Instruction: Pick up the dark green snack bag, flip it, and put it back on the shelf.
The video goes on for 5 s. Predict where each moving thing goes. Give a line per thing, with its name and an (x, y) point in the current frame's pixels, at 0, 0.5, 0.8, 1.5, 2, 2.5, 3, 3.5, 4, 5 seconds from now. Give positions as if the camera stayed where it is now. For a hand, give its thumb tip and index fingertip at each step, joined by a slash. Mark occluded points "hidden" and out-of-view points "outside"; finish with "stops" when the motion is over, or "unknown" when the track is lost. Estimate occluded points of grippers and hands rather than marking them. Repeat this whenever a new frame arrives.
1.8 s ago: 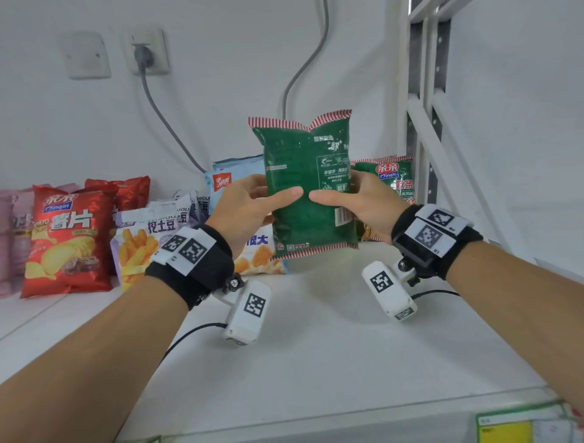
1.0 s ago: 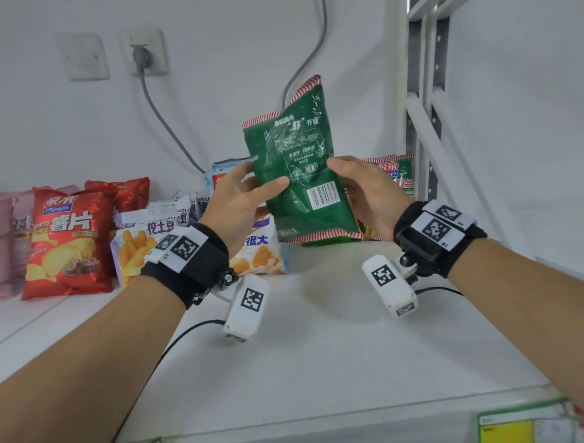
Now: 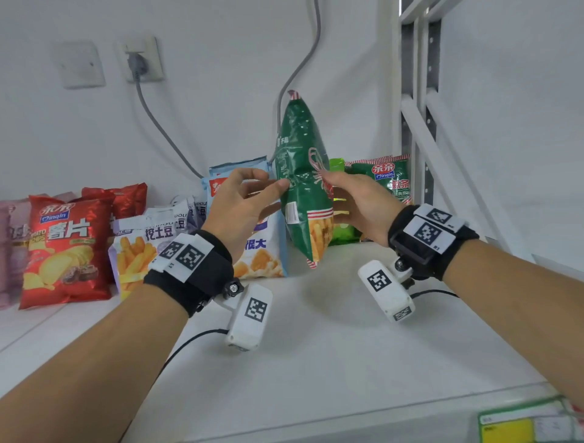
dark green shrimp snack bag: (304, 181) (291, 174) (297, 180) (312, 205) (309, 184) (331, 162) (392, 193) (395, 204) (399, 205) (393, 202)
dark green shrimp snack bag: (381, 189) (381, 189) (381, 189) (381, 189) (381, 189) (381, 189) (381, 189) (381, 189) (419, 125) (412, 56)
left hand: (281, 183)/(271, 179) (281, 180)/(278, 173) (294, 180)/(292, 174) (285, 171)/(298, 208) (294, 221)/(285, 181) (320, 193)/(309, 158) (340, 143)/(343, 138) (362, 151)/(358, 156) (364, 154)/(354, 159) (328, 52)/(323, 53)
right hand: (316, 172)/(309, 185) (319, 171)/(314, 178) (315, 187)/(307, 188) (313, 174)/(313, 212) (315, 214)/(310, 187) (336, 195)/(337, 161) (390, 193)/(394, 191) (396, 204)/(398, 203) (398, 205)/(400, 203) (392, 201)/(399, 203)

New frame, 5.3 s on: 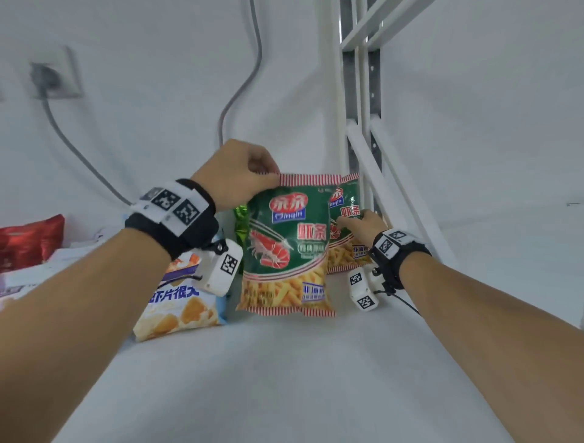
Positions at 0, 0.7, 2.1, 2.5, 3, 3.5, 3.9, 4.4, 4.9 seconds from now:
dark green shrimp snack bag: (344, 226) (336, 227) (310, 249) stops
dark green shrimp snack bag: (289, 245) (277, 307) hidden hidden hidden hidden hidden hidden hidden
left hand: (280, 176)/(276, 179) (257, 186)/(255, 190) (210, 218)/(203, 216) (204, 217)/(204, 213) (195, 194)/(216, 213) (209, 220)/(213, 206) (208, 222)/(203, 206) (216, 221)/(196, 207) (199, 216)/(201, 215)
right hand: (335, 226)/(344, 226) (328, 204)/(354, 206) (245, 229)/(251, 220) (268, 196)/(254, 212) (236, 228)/(253, 214) (247, 226)/(245, 220) (241, 227)/(246, 212) (246, 216)/(246, 216) (245, 217)/(252, 214)

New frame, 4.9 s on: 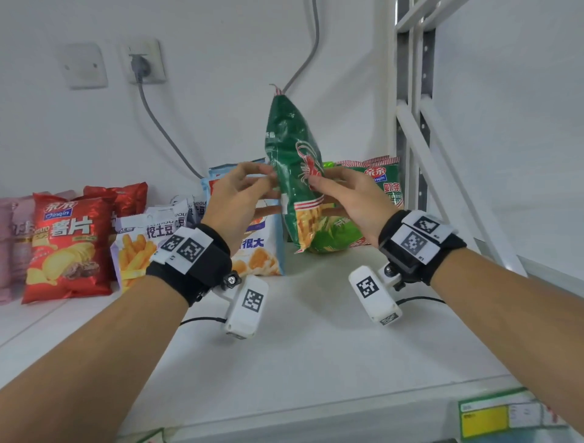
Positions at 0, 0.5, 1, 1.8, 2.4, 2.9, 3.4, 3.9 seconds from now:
dark green shrimp snack bag: (296, 169) (289, 171) (305, 197) (312, 168) (352, 153) (417, 126) (415, 136) (393, 202)
light green chip bag: (332, 233) (332, 233) (332, 233) (332, 233) (332, 233) (374, 227) (344, 197) (333, 203)
left hand: (273, 174)/(274, 173) (278, 177)/(277, 167) (287, 171)/(295, 190) (293, 196)/(284, 164) (329, 185)/(317, 151) (342, 255)/(337, 211) (323, 183)/(311, 184) (329, 209)/(288, 198)
right hand: (311, 177)/(313, 178) (312, 178)/(309, 177) (314, 174)/(310, 197) (319, 196)/(320, 167) (352, 181)/(357, 154) (418, 143)/(429, 135) (421, 148)/(432, 144) (403, 207)/(407, 207)

